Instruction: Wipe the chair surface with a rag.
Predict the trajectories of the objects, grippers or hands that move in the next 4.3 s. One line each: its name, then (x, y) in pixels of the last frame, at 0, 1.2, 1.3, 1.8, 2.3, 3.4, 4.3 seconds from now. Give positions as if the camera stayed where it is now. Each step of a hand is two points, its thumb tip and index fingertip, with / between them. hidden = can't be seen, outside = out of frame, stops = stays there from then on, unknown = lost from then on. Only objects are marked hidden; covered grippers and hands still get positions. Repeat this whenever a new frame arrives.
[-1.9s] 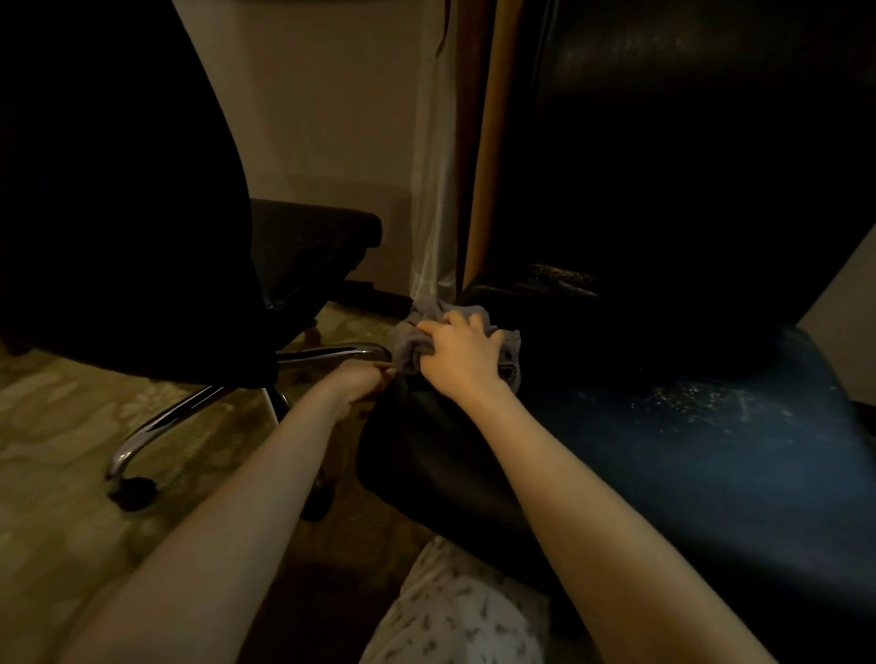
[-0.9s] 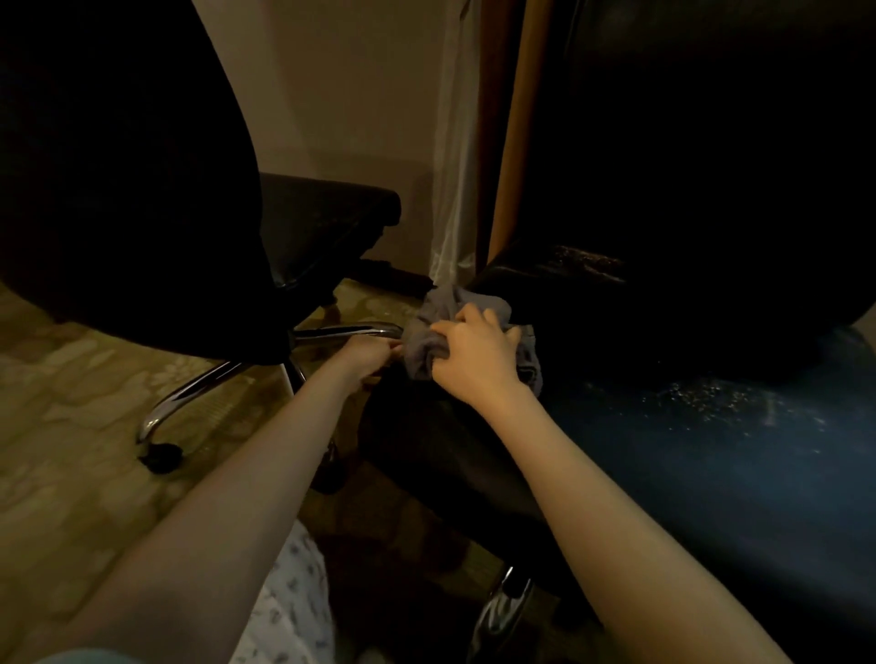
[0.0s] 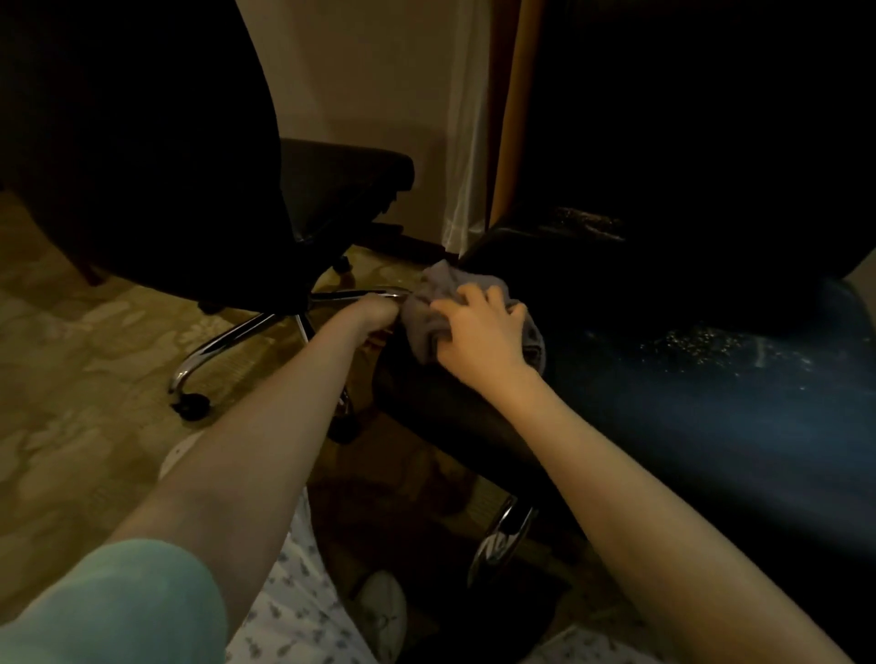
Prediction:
gray rag: (468, 315) (590, 305) (575, 320) (609, 276) (783, 326) (840, 369) (497, 346)
left hand: (398, 313)/(402, 318) (504, 324)/(519, 286) (502, 324)/(505, 279) (514, 309)/(521, 302) (512, 306)/(503, 313) (587, 322)/(617, 308) (441, 312)/(435, 301)
right hand: (437, 333)/(432, 299) (572, 322)/(577, 280) (537, 333)/(539, 295) (597, 280)/(594, 250) (767, 348)/(769, 320) (822, 373)/(832, 330) (449, 356)/(460, 317)

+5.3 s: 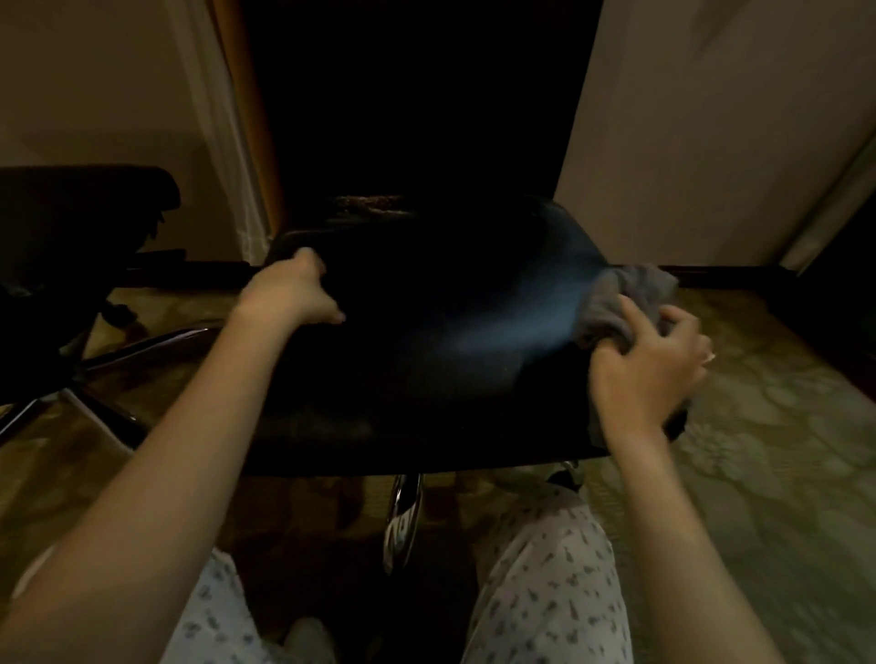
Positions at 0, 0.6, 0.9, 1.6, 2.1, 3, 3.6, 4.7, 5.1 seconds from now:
gray rag: (630, 322) (653, 381) (629, 387) (524, 395) (262, 424) (504, 294) (412, 324) (283, 395) (415, 382)
left hand: (343, 317)/(322, 275) (452, 374)/(437, 339) (455, 368)/(439, 340) (295, 331)/(265, 305) (247, 334)/(248, 346) (320, 327)/(322, 328) (329, 297)/(331, 297) (253, 263)/(260, 264) (314, 331)/(295, 312)
right hand: (612, 332)/(625, 296) (622, 413)/(634, 372) (581, 410)/(601, 371) (457, 416)/(472, 371) (196, 474)/(184, 424) (493, 284)/(500, 260) (364, 355)/(361, 315) (217, 459)/(195, 415) (380, 424)/(369, 384)

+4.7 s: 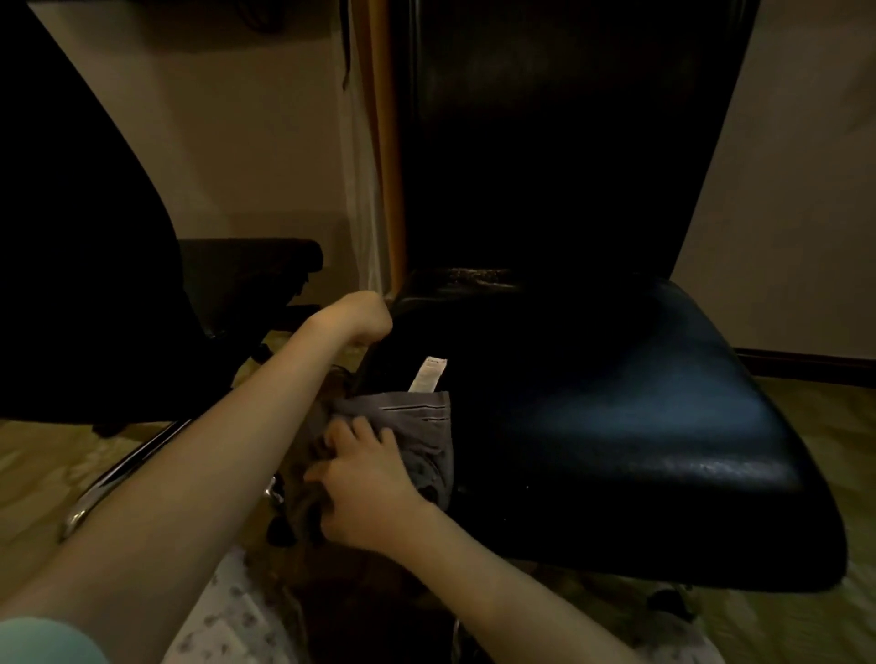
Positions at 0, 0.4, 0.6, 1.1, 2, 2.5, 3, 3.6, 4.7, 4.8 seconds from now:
gray rag: (383, 449) (507, 457) (568, 451) (767, 420) (666, 329) (638, 297) (673, 289) (645, 280) (656, 305) (655, 307)
left hand: (375, 327)/(380, 329) (416, 391)/(401, 371) (414, 390)/(413, 378) (447, 370)/(454, 373) (589, 343)/(576, 324) (589, 347)/(560, 310) (593, 325)/(584, 302) (595, 323)/(584, 303) (510, 312)/(522, 305) (485, 315)/(490, 310)
right hand: (322, 499)/(312, 455) (468, 495)/(461, 451) (533, 470)/(530, 425) (737, 403)/(746, 371) (643, 312)/(639, 286) (609, 297)/(597, 278) (663, 279)/(661, 267) (627, 270)/(637, 262) (621, 294)/(624, 280) (618, 296)/(624, 283)

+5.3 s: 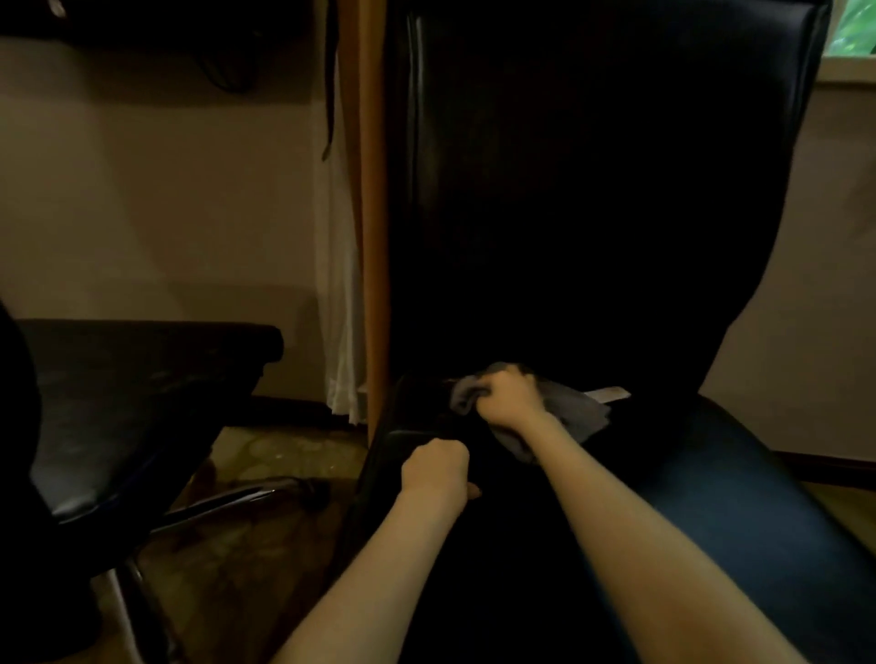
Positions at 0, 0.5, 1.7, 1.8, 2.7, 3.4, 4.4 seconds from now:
gray rag: (531, 408) (547, 402) (403, 376) (447, 376) (369, 395) (401, 393) (409, 414)
right hand: (479, 394)/(481, 383) (547, 397)/(556, 382) (389, 377)/(382, 340) (441, 384)/(436, 341) (362, 400)/(357, 350) (394, 398)/(385, 352) (420, 426)/(407, 384)

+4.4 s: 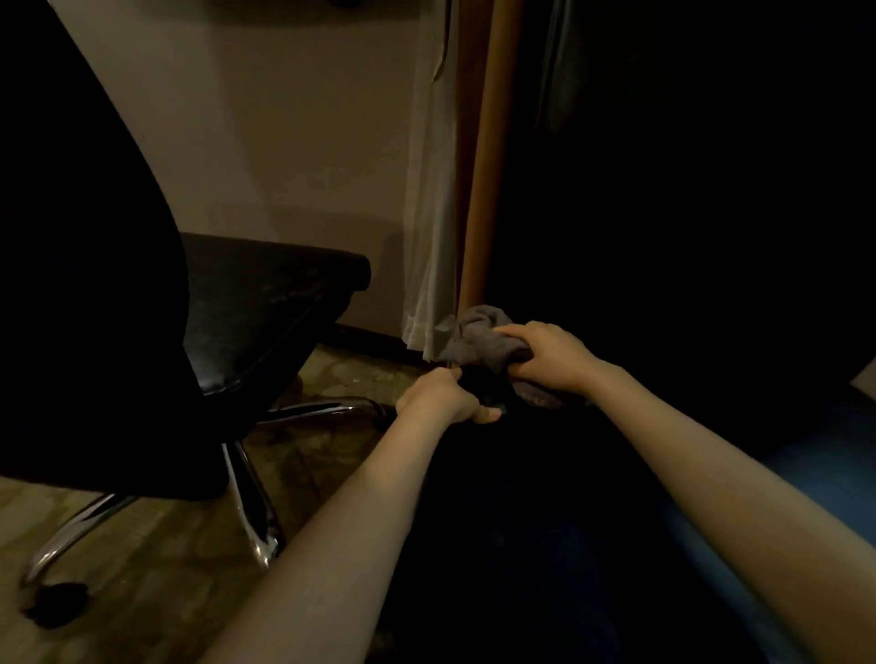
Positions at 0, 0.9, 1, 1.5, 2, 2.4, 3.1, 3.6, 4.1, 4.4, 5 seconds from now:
gray rag: (495, 352) (434, 457) (406, 489) (517, 366) (525, 320) (693, 358) outside (701, 413) outside (741, 441) outside
left hand: (499, 410)/(458, 368) (395, 407)/(399, 404) (382, 394)/(393, 413) (458, 355)/(461, 364) (514, 383)/(492, 374) (512, 384)/(498, 370) (588, 407)/(581, 401) (599, 420)/(584, 395) (594, 430)/(586, 413) (625, 446)/(609, 428) (632, 437)/(623, 412)
right hand: (505, 366)/(496, 322) (403, 478)/(421, 431) (351, 502)/(370, 457) (517, 364)/(525, 323) (525, 317)/(527, 288) (703, 366)/(700, 333) outside (713, 415)/(722, 382) outside (739, 431)/(734, 387) outside

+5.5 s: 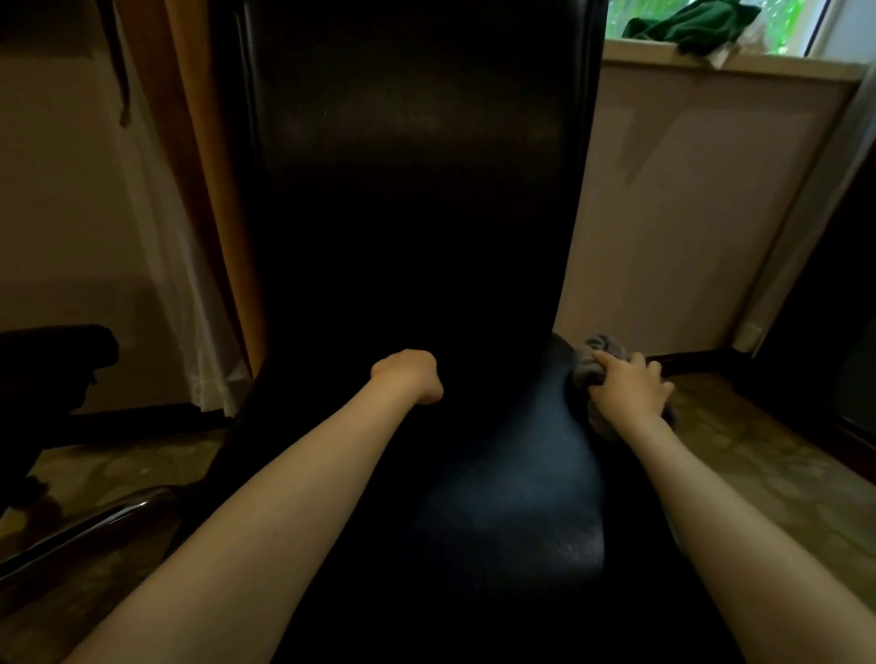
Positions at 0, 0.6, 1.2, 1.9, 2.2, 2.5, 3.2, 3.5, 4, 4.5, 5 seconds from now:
gray rag: (605, 383) (610, 383) (658, 424) outside outside outside outside outside hidden hidden hidden
black leather office chair: (413, 342) (413, 342) (496, 235) (611, 108) (617, 111) (660, 109) (846, 51) outside outside outside outside
left hand: (424, 381)/(434, 381) (448, 259)/(450, 242) (541, 67)/(539, 43) outside outside outside outside unknown
right hand: (596, 380)/(594, 349) (608, 391)/(594, 369) (648, 424)/(639, 428) outside outside outside outside outside unknown

